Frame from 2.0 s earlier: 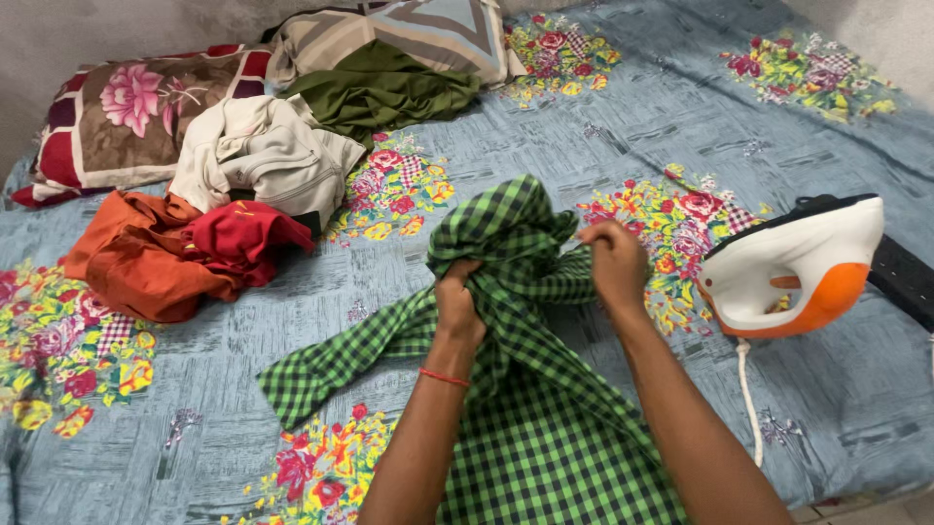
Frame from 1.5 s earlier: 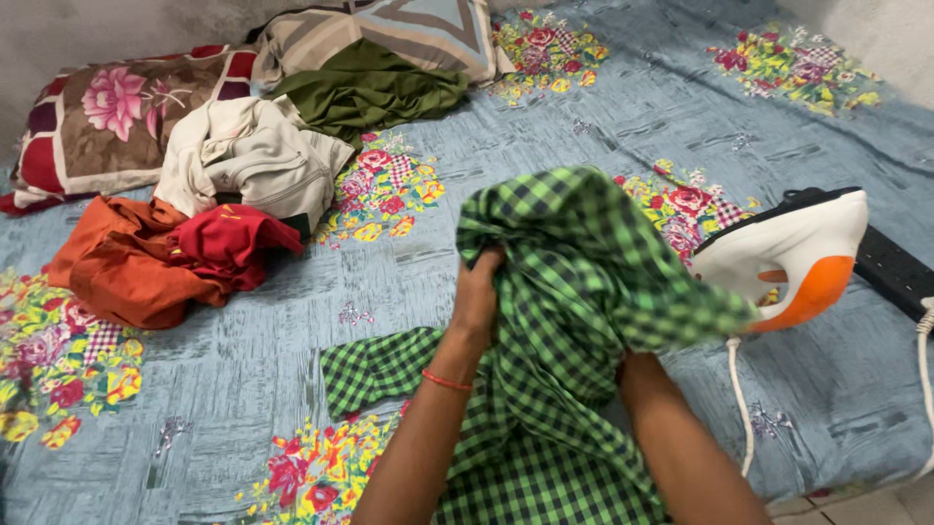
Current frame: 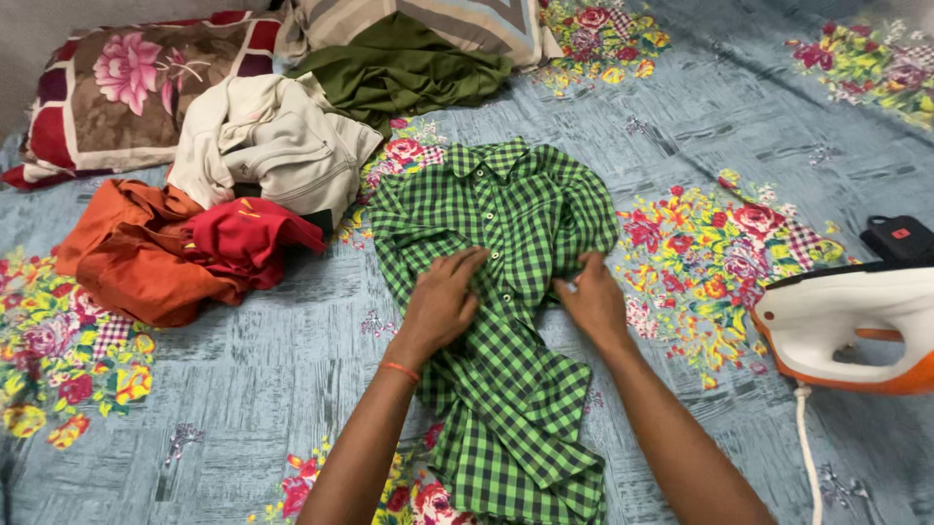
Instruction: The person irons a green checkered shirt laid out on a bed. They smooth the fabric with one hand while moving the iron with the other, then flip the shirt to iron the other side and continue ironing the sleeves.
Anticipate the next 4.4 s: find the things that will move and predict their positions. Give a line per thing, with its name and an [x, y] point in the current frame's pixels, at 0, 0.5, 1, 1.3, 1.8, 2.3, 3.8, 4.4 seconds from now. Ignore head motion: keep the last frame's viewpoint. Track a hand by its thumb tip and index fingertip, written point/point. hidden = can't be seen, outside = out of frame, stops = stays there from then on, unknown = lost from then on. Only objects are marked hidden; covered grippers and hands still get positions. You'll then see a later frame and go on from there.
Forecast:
green checkered shirt: [499, 306] [481, 313] [491, 309] [488, 302] [489, 303] [492, 311] [522, 359] [522, 358]
left hand: [472, 298]/[484, 251] [260, 292]/[234, 285] [476, 280]/[452, 248] [458, 288]/[427, 256] [445, 304]/[419, 270] [505, 392]/[478, 392] outside/[390, 503] outside
right hand: [558, 286]/[584, 260] [553, 296]/[574, 278] [555, 289]/[567, 278] [671, 200]/[682, 206] [638, 243]/[635, 239] [543, 393]/[549, 384] [701, 480]/[708, 440] [714, 523]/[740, 475]

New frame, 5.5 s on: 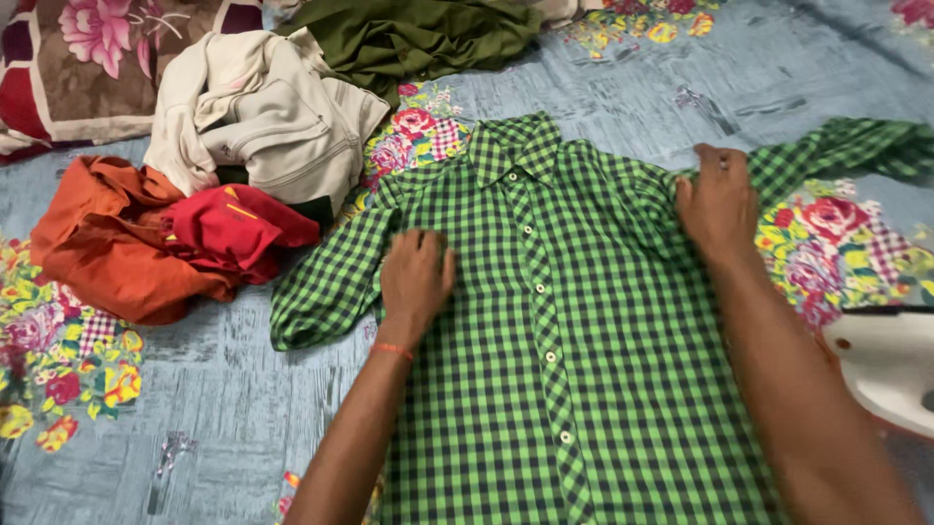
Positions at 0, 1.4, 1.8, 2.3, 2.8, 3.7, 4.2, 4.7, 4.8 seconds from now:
green checkered shirt: [552, 343] [539, 309] [536, 306] [553, 336] [553, 384] [570, 431] [593, 418] stops
white and orange iron: [890, 372] [890, 372] [890, 372] [890, 372] [890, 372] [890, 372] [890, 372] [908, 298] [811, 311]
left hand: [451, 251]/[441, 242] [470, 179]/[461, 159] [487, 209]/[463, 173] [439, 252]/[418, 220] [485, 412]/[443, 368] outside/[571, 502] [916, 490]/outside outside [843, 417]/[861, 369]
right hand: [681, 180]/[700, 152] [549, 172]/[560, 146] [536, 210]/[557, 170] [634, 243]/[655, 203] [611, 416]/[627, 370] [683, 492]/[684, 472] [901, 439]/outside [918, 391]/outside [863, 372]/[897, 339]

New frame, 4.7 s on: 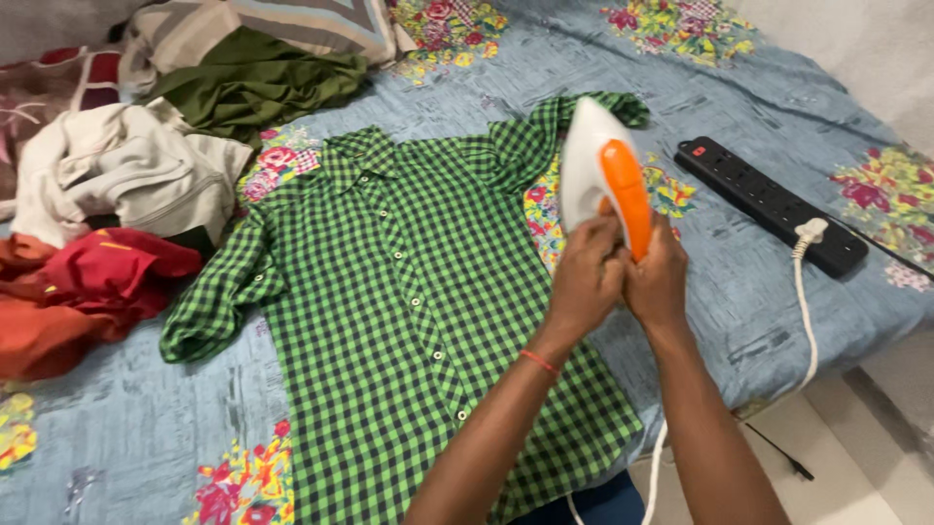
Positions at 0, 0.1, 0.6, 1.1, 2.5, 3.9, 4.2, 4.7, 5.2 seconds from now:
white and orange iron: [606, 190] [557, 212] [505, 306] [533, 317] [577, 383] [550, 431] [478, 476] [452, 418] [388, 396]
left hand: [618, 251]/[619, 220] [567, 264]/[566, 230] [413, 317]/[398, 289] [411, 319]/[403, 291] [434, 321]/[410, 286] [340, 340]/[308, 316] [338, 340]/[308, 316] [329, 342]/[305, 319] [289, 353]/[279, 324]
right hand: [620, 244]/[638, 217] [582, 238]/[597, 213] [479, 290]/[493, 272] [510, 322]/[522, 298] [567, 411]/[565, 377] [536, 453]/[522, 416] [475, 506]/[444, 473] [436, 440]/[421, 409] [343, 410]/[348, 382]

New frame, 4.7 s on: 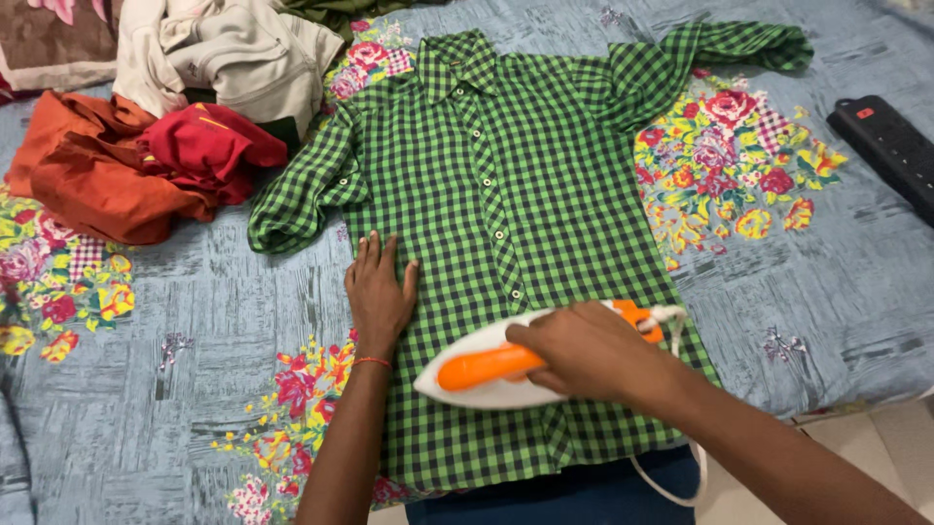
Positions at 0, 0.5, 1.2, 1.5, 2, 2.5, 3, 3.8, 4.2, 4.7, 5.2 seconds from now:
green checkered shirt: [504, 251] [505, 252] [506, 251] [516, 242] [521, 219] [529, 200] [525, 188] [525, 195] [528, 192] [526, 202] [523, 202]
white and orange iron: [533, 357] [463, 324] [457, 280] [458, 254] [449, 160] [448, 154] [435, 130] [434, 137] [433, 153] [424, 167] [436, 199]
left hand: [413, 263]/[390, 237] [374, 268]/[367, 237] [368, 269]/[360, 237] [399, 230]/[401, 198] [405, 143]/[374, 122] [383, 140]/[349, 120] [377, 135]/[342, 116] [387, 128]/[375, 94] [384, 147]/[371, 118] [367, 151]/[357, 123] [358, 162]/[349, 133]
right hand: [531, 376]/[517, 343] [434, 331]/[441, 304] [449, 252]/[469, 217] [441, 213]/[467, 199] [435, 121]/[463, 107] [437, 116]/[467, 94] [422, 96]/[442, 76] [420, 110]/[434, 87] [420, 128]/[431, 101] [399, 137]/[414, 108] [410, 171]/[421, 150]

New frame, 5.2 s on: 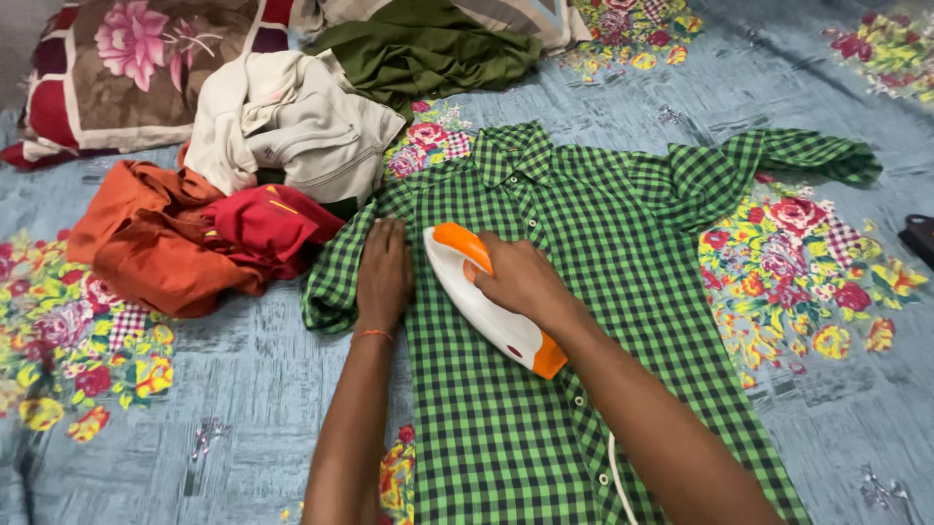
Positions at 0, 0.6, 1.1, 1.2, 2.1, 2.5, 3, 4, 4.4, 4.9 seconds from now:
green checkered shirt: [576, 299] [570, 322] [561, 333] [560, 335] [566, 347] [572, 347] [574, 359] [549, 285] stops
white and orange iron: [492, 299] [492, 349] [509, 425] [529, 414] outside outside [669, 343] [591, 203] [663, 218] [700, 203]
left hand: [406, 247]/[399, 219] [411, 278]/[408, 253] [415, 292]/[411, 260] [430, 304]/[427, 272] [441, 316]/[442, 287] [470, 318]/[473, 279] [566, 313]/[562, 268] [545, 198]/[541, 168] [545, 197]/[541, 170] [555, 196]/[544, 177]
right hand: [468, 270]/[478, 245] [465, 324]/[474, 287] [487, 392]/[497, 349] [507, 387]/[515, 343] outside [588, 509]/[583, 425] [641, 306]/[650, 257] [580, 164]/[599, 146] [656, 181]/[679, 160] [689, 162]/[718, 141]

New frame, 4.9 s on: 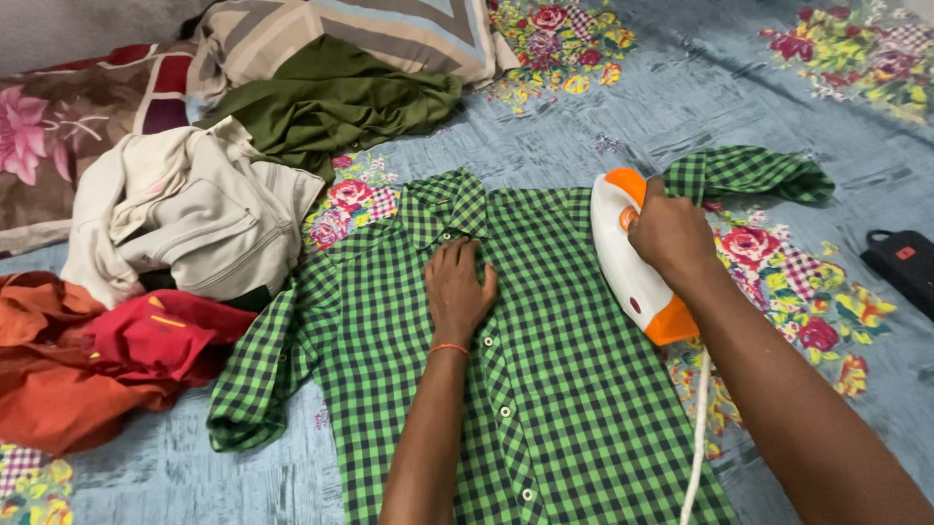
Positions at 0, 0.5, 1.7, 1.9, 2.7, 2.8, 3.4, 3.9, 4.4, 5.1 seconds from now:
green checkered shirt: [496, 365] [492, 365] [494, 363] [502, 377] [507, 410] [505, 408] [503, 410] [501, 409] [501, 409] [515, 447]
white and orange iron: [642, 258] [572, 315] [608, 293] [610, 304] [638, 384] [639, 398] [617, 420] [634, 427] [669, 466] [673, 473]
left hand: [486, 264]/[472, 243] [484, 264]/[471, 238] [484, 268]/[477, 240] [492, 303]/[490, 275] [491, 351]/[484, 319] [491, 352]/[483, 320] [497, 351]/[482, 320] [495, 350]/[480, 318] [493, 349]/[479, 320] outside
right hand: [624, 216]/[653, 188] [554, 277]/[569, 239] [589, 254]/[615, 233] [587, 272]/[601, 241] [617, 393]/[629, 367] [622, 403]/[630, 379] [604, 429]/[613, 399] [622, 443]/[629, 414] [673, 478]/[667, 453] [660, 478]/[664, 452]

